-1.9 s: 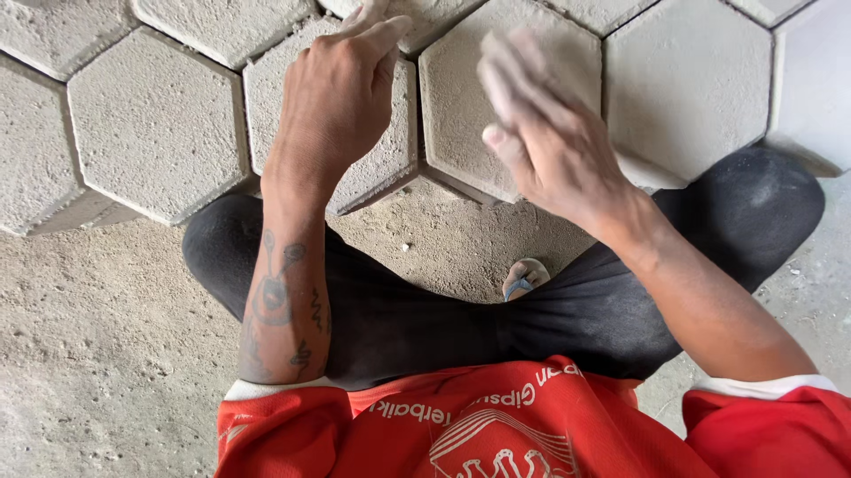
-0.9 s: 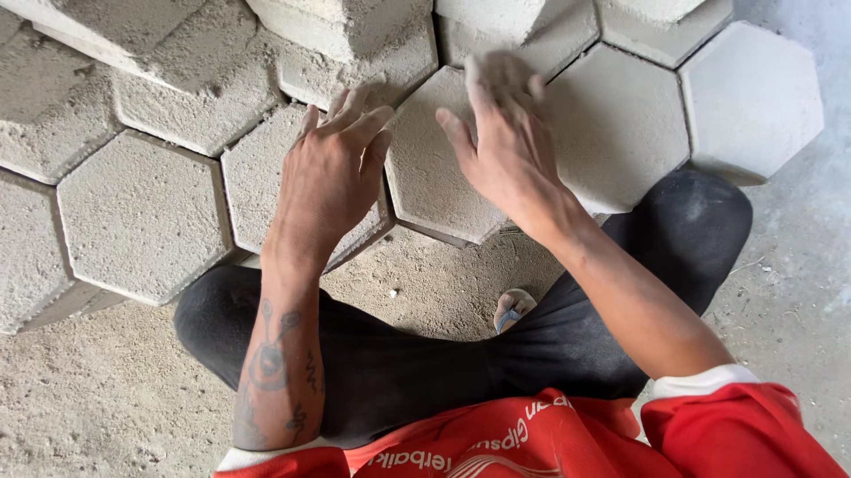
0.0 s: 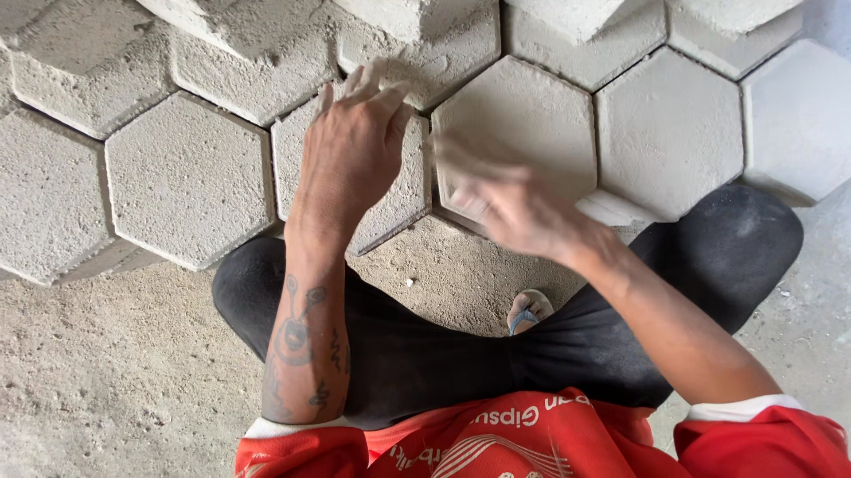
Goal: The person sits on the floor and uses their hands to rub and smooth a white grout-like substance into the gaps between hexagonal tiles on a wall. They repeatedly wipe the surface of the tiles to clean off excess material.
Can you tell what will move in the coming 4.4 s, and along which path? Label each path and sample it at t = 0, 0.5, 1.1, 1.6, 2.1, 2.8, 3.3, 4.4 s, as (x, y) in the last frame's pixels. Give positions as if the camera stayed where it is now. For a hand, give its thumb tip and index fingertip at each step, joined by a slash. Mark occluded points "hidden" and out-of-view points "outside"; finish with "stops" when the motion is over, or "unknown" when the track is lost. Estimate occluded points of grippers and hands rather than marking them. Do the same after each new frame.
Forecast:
left hand: (405, 100)/(405, 109) (393, 102)/(399, 86) (394, 114)/(389, 107) (396, 109)/(393, 88) (428, 138)/(431, 105) (461, 105)/(469, 88) (414, 110)/(419, 94) (306, 138)/(324, 114)
right hand: (466, 194)/(438, 158) (467, 140)/(462, 84) (464, 70)/(478, 31) (480, 136)/(497, 69) (465, 218)/(489, 147) (495, 126)/(532, 62) (503, 129)/(537, 66) (459, 128)/(498, 79)

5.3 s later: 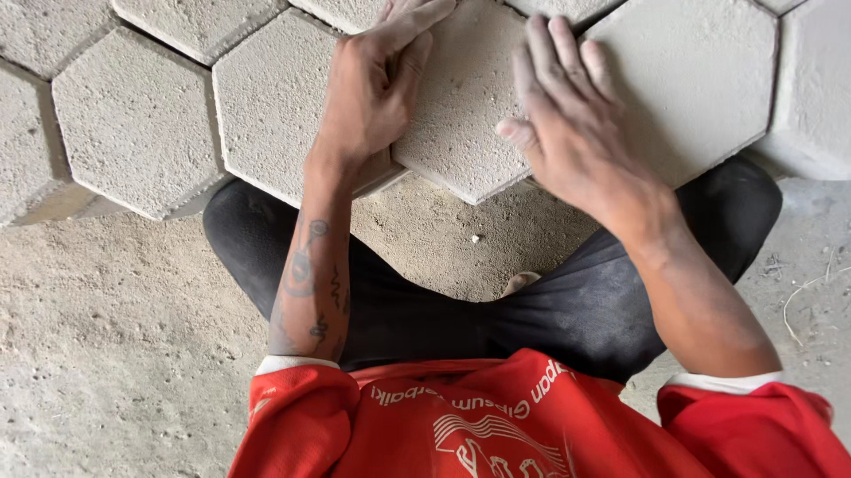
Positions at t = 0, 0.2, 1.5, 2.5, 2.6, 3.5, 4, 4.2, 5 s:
left hand: (422, 43)/(447, 1) (425, 36)/(449, 4) (374, 53)/(365, 69) (374, 39)/(394, 18) (378, 43)/(396, 23) (377, 28)/outside (361, 20)/(369, 4) (358, 21)/(368, 6) (370, 29)/(379, 14)
right hand: (503, 128)/(521, 41) (475, 181)/(479, 94) (436, 250)/(413, 186) (428, 269)/(401, 179) (448, 190)/(458, 86) (459, 31)/outside outside outside (442, 8)/outside

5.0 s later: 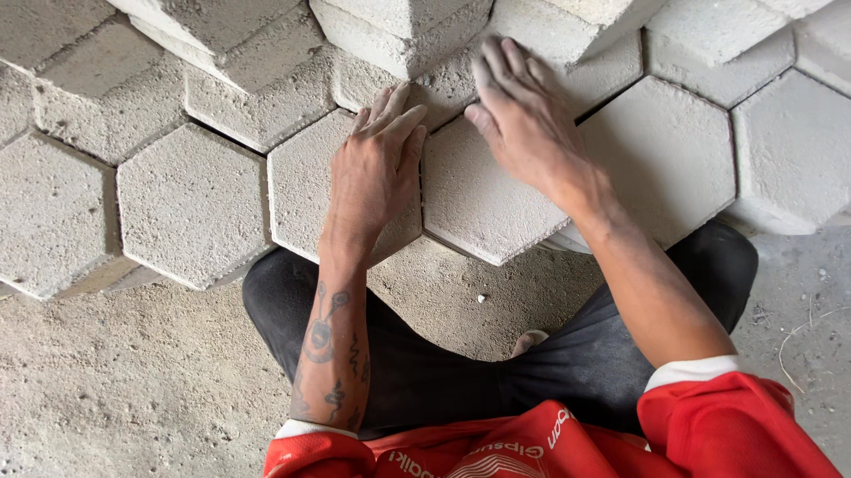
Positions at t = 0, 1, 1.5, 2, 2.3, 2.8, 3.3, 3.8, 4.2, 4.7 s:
right hand: (472, 110)/(475, 55) (457, 124)/(449, 72) (471, 118)/(482, 64) (447, 103)/(460, 55) (437, 129)/(424, 85) (457, 103)/(477, 45) (424, 113)/(469, 41) (440, 124)/(474, 79) (457, 119)/(480, 61) (472, 133)/(486, 70)

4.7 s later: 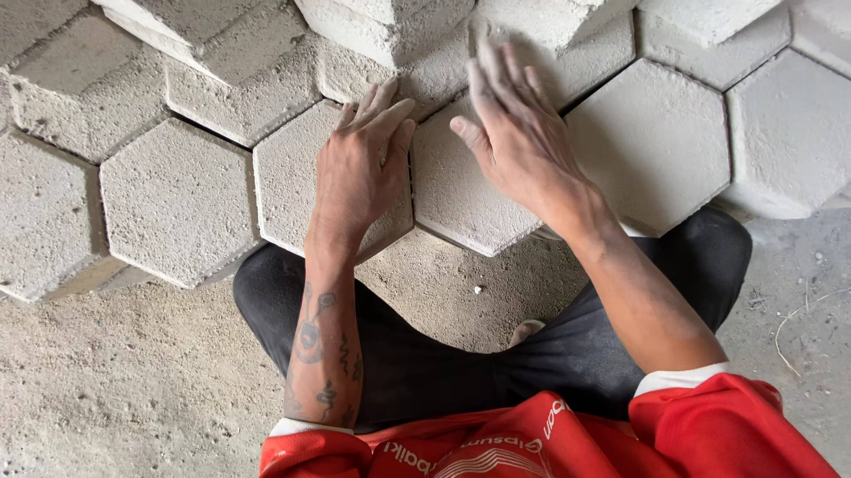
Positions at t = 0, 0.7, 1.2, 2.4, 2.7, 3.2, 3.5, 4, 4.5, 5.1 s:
left hand: (409, 125)/(414, 103) (411, 127)/(417, 105) (407, 121)/(412, 105) (405, 134)/(408, 132) (410, 129)/(418, 122) (412, 132)/(415, 116) (406, 132)/(395, 149) (404, 130)/(391, 152) (420, 121)/(428, 97) (434, 122)/(434, 88)
right hand: (459, 122)/(472, 56) (471, 135)/(488, 59) (443, 158)/(456, 98) (449, 239)/(441, 175) (464, 181)/(483, 108) (480, 224)/(509, 144) (468, 203)/(458, 156) (461, 324)/(439, 274) (473, 199)/(493, 130) (584, 96)/(611, 47)

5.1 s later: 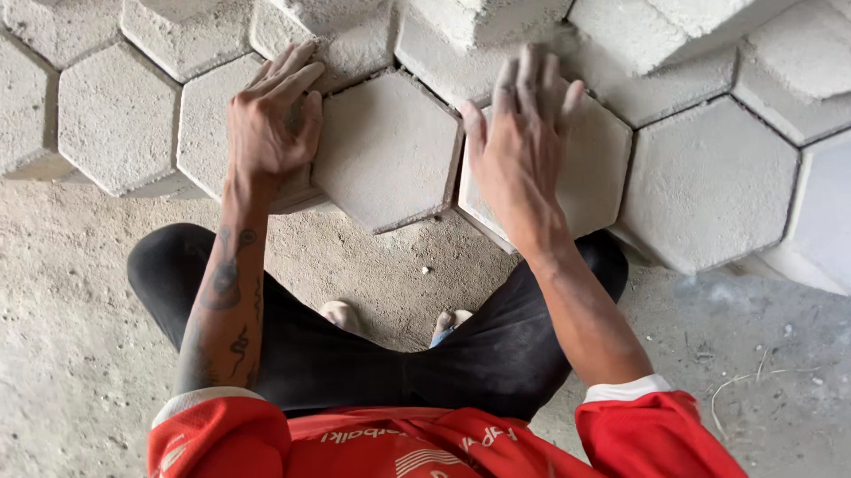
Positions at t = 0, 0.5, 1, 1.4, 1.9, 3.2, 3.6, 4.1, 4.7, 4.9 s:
left hand: (313, 96)/(321, 64) (302, 91)/(314, 65) (211, 133)/(218, 86) (199, 136)/(210, 95) (185, 141)/(189, 95) (82, 60)/(104, 56) (110, 68)/(125, 56) (90, 64)/(111, 65) (84, 68)/(103, 69) (89, 68)/(111, 68)
right hand: (470, 102)/(512, 58) (363, 161)/(420, 103) (264, 114)/(320, 85) (283, 122)/(318, 87) (281, 126)/(313, 90) (174, 58)/(220, 7) (176, 63)/(193, 5) (165, 70)/(177, 25) (164, 150)/(158, 92) (187, 103)/(234, 52)

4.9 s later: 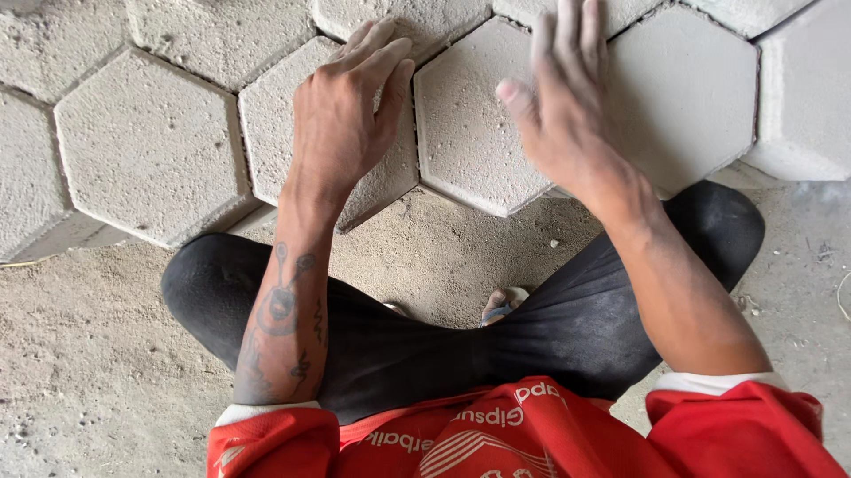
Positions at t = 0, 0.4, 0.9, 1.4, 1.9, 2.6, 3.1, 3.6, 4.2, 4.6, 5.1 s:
left hand: (405, 58)/(409, 57) (408, 58)/(408, 67) (392, 63)/(374, 89) (398, 61)/(400, 56) (397, 52)/(404, 53) (347, 42)/(342, 43) (347, 37)/(349, 26) (341, 34)/(347, 23) (340, 35)/(344, 26) (345, 41)/(343, 30) (344, 40)/(346, 33)
right hand: (507, 83)/(548, 7) (499, 97)/(503, 32) (472, 130)/(461, 65) (486, 146)/(480, 75) (482, 62)/outside (439, 12)/outside (408, 63)/(406, 25) (401, 68)/(401, 37) (389, 115)/(426, 17) (413, 86)/(473, 7) (413, 82)/outside

